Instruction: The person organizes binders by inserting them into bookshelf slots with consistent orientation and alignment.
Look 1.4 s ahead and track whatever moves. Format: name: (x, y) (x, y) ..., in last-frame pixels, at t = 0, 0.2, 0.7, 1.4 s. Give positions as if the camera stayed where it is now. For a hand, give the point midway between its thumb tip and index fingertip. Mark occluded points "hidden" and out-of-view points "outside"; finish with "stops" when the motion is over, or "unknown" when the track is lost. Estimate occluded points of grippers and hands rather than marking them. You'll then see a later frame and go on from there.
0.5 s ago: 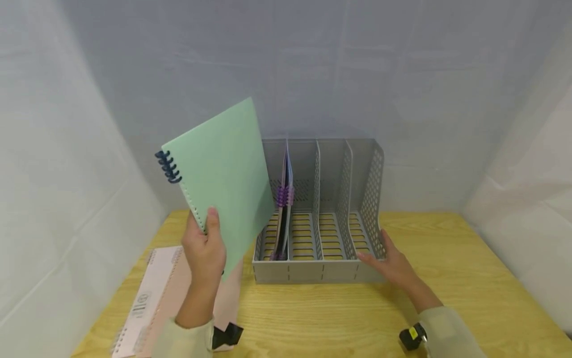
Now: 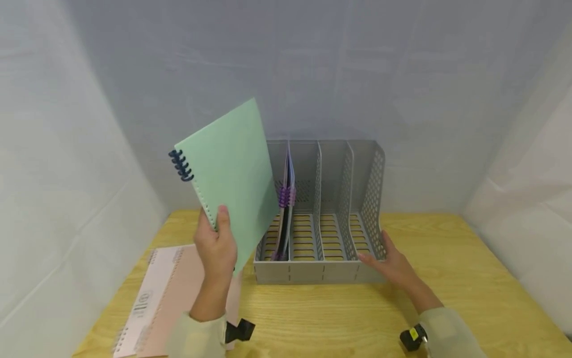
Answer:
left hand: (216, 200) (219, 200) (229, 194) unknown

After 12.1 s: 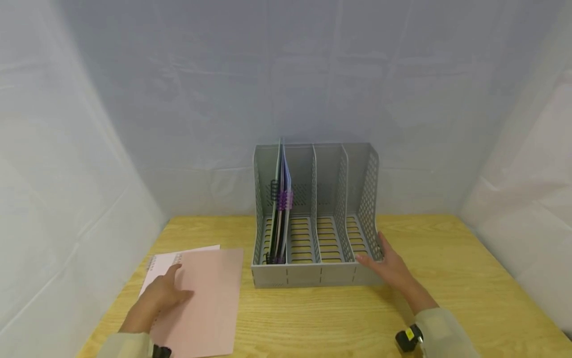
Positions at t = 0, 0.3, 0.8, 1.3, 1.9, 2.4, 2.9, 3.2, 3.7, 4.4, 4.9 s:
peach pink ring-bound notebook: (201, 301) (201, 301) (201, 301) (203, 300) (204, 302) (206, 301) (203, 301) (203, 300) (205, 296) (203, 292) (203, 289)
left hand: (183, 275) (181, 277) (181, 276) (174, 287) (177, 293) (174, 290) (173, 284) (177, 286) (186, 276) (190, 273) (187, 263)

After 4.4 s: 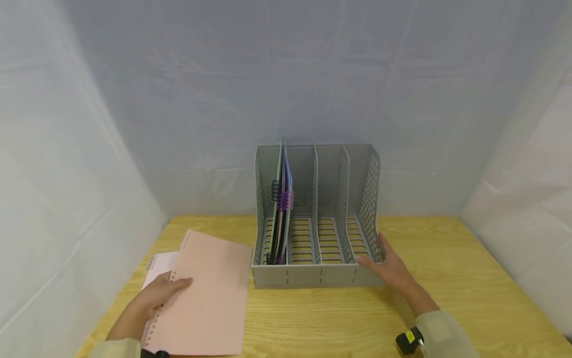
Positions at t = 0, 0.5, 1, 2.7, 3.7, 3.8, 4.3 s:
peach pink ring-bound notebook: (205, 292) (205, 288) (206, 278) (202, 257) (209, 260) (210, 260) (216, 260)
left hand: (190, 272) (188, 262) (185, 257) (177, 250) (182, 253) (183, 253) (188, 253)

